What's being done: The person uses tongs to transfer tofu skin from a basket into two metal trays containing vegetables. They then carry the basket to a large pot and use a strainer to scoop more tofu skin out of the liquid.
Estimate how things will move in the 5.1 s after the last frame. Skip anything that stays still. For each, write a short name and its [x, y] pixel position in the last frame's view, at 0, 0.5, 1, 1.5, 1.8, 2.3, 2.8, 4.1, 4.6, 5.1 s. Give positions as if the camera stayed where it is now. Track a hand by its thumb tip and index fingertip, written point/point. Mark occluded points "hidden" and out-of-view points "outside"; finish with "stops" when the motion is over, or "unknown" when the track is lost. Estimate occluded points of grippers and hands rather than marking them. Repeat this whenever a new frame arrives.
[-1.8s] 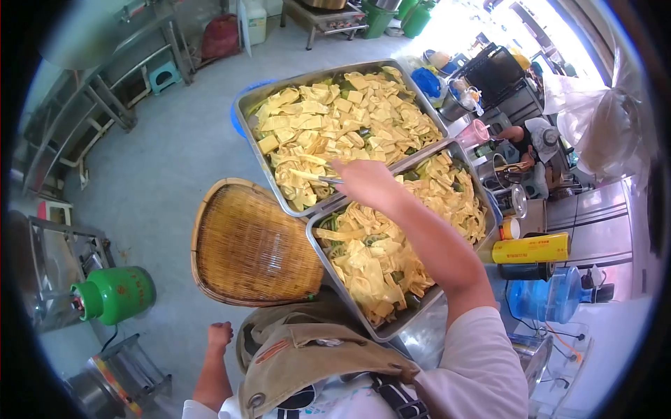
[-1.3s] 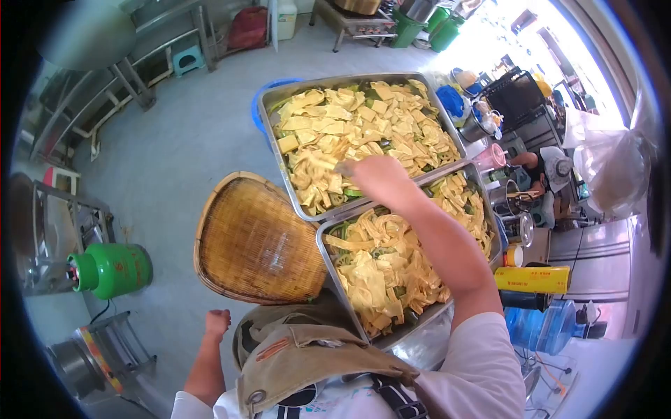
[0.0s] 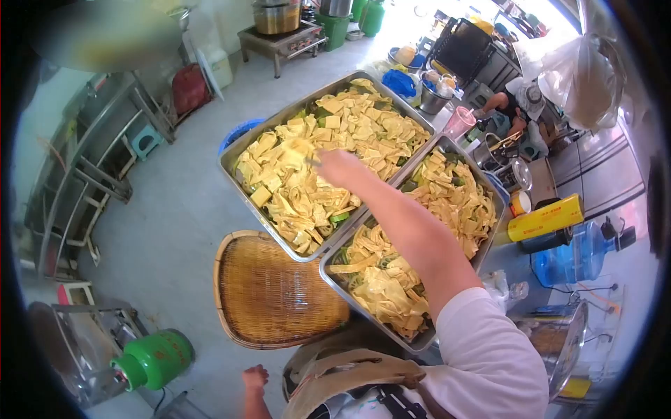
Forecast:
metal tongs with yellow tips: [305, 157] [281, 171] [402, 178] [412, 244] [396, 276] [381, 256] [477, 269] [429, 236] [447, 194] [463, 167]
left hand: [261, 366]/[263, 369] [261, 365]/[263, 366] [260, 368]/[254, 369] [261, 344]/[260, 346] [262, 350]/[260, 354] [263, 365]/[264, 369] [276, 377]/[270, 381] [280, 382]/[274, 385] [285, 385]/[279, 387] [286, 386]/[281, 389]
right hand: [325, 168]/[327, 158] [309, 180]/[308, 170] [417, 192]/[423, 188] [425, 269]/[432, 246] [408, 306]/[417, 280] [404, 280]/[403, 266] [487, 288]/[491, 273] [447, 259]/[452, 240] [461, 216]/[465, 205] [478, 185]/[477, 181]

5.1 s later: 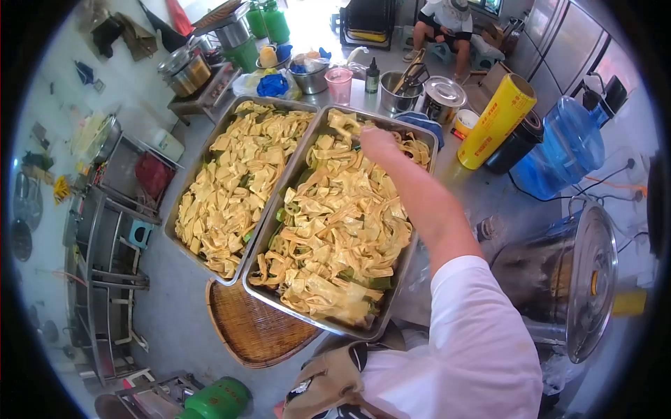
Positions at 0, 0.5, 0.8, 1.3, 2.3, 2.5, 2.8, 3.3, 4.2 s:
metal tongs with yellow tips: [348, 129] [338, 136] [344, 144] [340, 119] [355, 297] [355, 301] [355, 301] [355, 301] hidden
woven bamboo basket: [257, 323] [257, 323] [257, 323] [257, 323] [257, 323] [257, 323] [257, 323] [244, 316] [247, 304]
left hand: [288, 393]/[285, 397] [286, 392]/[284, 395] [296, 397]/[293, 399] [301, 404]/[298, 406] [285, 377]/[288, 381] [284, 386]/[288, 388] [277, 392]/[281, 395] [235, 366]/[239, 367] [255, 260]/[259, 255]
right hand: [366, 138]/[367, 135] [356, 145]/[354, 142] [363, 148]/[360, 141] [357, 127]/[356, 124] [377, 312]/[385, 272] [376, 326]/[377, 287] [309, 366]/[314, 362] [290, 339]/[292, 340] [300, 339]/[295, 335]

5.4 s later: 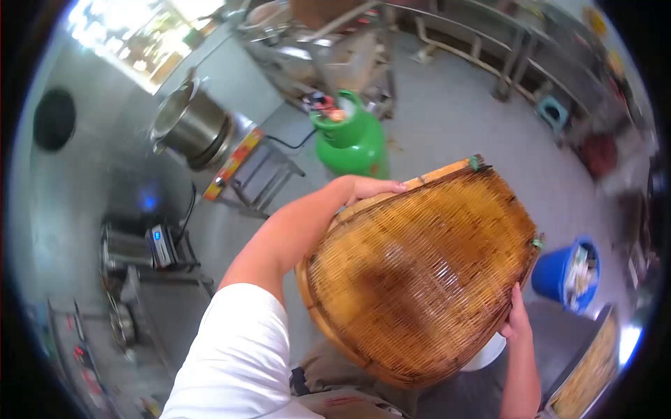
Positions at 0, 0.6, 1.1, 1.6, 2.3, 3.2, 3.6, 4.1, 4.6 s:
woven bamboo basket: [419, 272] outside [117, 313] [106, 271] [114, 267] [120, 258] [115, 258] stops
mesh strainer with wooden handle: [189, 86] [189, 86] [189, 86] [189, 86] [151, 81] [148, 86] [145, 44] [156, 37] [142, 33]
left hand: [413, 185]/[410, 205] [173, 411]/[205, 397] [129, 370]/[148, 356] [121, 342]/[135, 327] [133, 343]/[140, 332] [131, 340]/[139, 327] stops
right hand: [516, 282]/[494, 279] [429, 299]/[398, 307] [122, 204]/[138, 228] [111, 169]/[123, 190] [62, 64]/[78, 85] [104, 53]/[101, 47] [103, 10]/[97, 10] [81, 36]/[81, 32] [88, 30]/[95, 22]

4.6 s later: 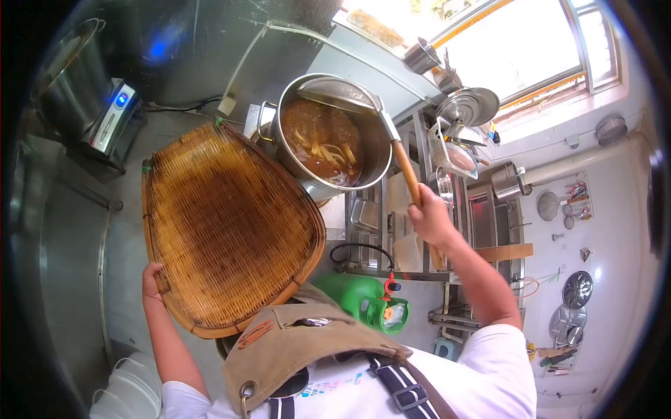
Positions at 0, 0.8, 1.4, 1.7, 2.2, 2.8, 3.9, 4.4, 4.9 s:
mesh strainer with wooden handle: [377, 113] [364, 109] [381, 145] [358, 167] [381, 148] [347, 161] [347, 161] [371, 159] [352, 160]
right hand: [411, 207]/[413, 190] [418, 194]/[421, 186] [421, 190]/[424, 194] [408, 191]/[407, 198] [433, 171]/[431, 175] [383, 186]/[378, 193] [381, 195]/[387, 198] [406, 172]/[417, 173] [395, 188]/[398, 189]

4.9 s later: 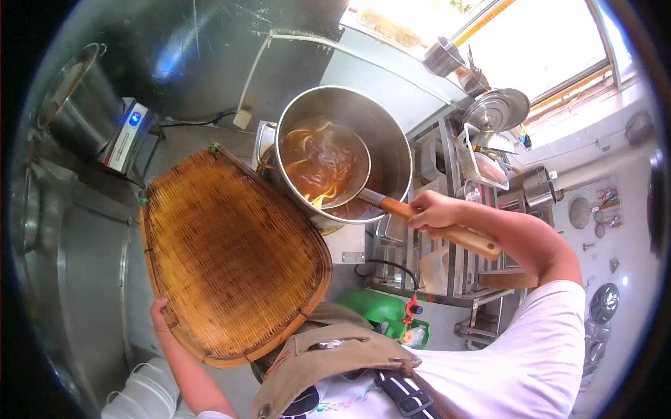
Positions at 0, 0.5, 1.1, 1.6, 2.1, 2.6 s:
mesh strainer with wooden handle: [363, 192] [360, 207] [385, 200] [352, 201] [366, 205] [372, 195]
right hand: [411, 226]/[415, 226] [395, 219]/[408, 225] [426, 205]/[438, 210] [376, 234]/[382, 236] [403, 245]/[403, 244] [419, 227]/[421, 219]

